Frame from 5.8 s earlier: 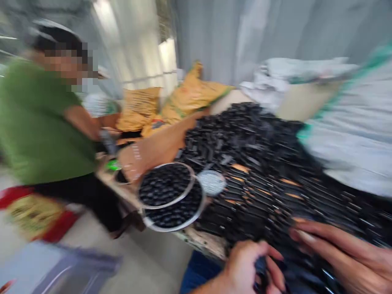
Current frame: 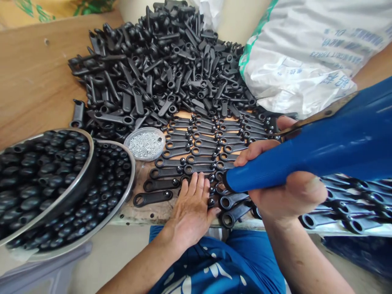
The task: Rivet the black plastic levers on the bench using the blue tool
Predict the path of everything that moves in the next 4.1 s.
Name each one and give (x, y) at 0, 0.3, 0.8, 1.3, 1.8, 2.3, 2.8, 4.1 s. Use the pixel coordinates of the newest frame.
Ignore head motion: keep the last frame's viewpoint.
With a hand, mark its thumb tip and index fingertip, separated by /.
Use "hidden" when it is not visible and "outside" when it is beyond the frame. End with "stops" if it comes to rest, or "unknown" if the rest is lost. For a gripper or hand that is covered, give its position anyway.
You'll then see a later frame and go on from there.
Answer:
blue electric driver tool: (318, 151) (298, 148) (292, 146) (286, 145) (281, 144) (282, 139) (268, 142) (260, 165)
right hand: (298, 168)/(281, 121) (290, 170)/(272, 122) unknown

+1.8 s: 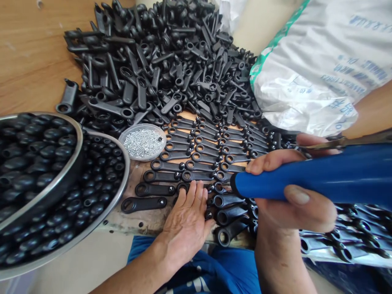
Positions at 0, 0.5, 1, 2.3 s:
blue electric driver tool: (318, 178) (318, 171) (302, 173) (289, 199)
right hand: (287, 186)/(307, 140) (276, 182)/(285, 166) (244, 184)/(269, 149) (308, 222)/(290, 151)

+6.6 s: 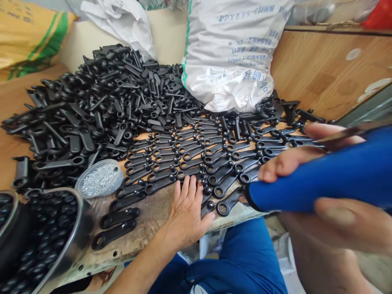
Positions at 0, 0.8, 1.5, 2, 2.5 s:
blue electric driver tool: hidden (225, 126) (222, 128) (219, 132) hidden
left hand: (214, 213)/(202, 186) (209, 221)/(201, 189) stops

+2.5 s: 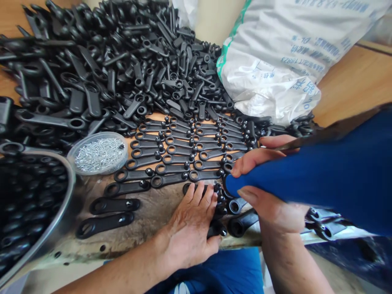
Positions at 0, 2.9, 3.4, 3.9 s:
blue electric driver tool: hidden hidden (367, 207) (348, 213)
bunch of black plastic levers: (241, 211) hidden (214, 211) (214, 211)

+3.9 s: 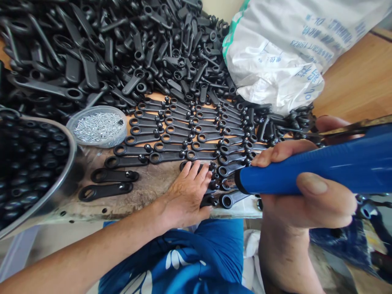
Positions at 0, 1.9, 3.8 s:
blue electric driver tool: (322, 167) hidden (338, 220)

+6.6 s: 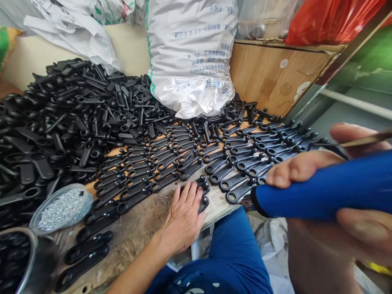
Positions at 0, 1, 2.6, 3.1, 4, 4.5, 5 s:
blue electric driver tool: (331, 192) (253, 143) (232, 143) (225, 121) (222, 125) (222, 127) hidden
left hand: (205, 212)/(203, 190) (223, 218)/(206, 186) stops
right hand: (351, 209)/(342, 127) (227, 161)/(238, 131) (210, 153)/(222, 115) (197, 149)/(211, 137) (198, 148)/(211, 136) (194, 153)/(207, 131) unknown

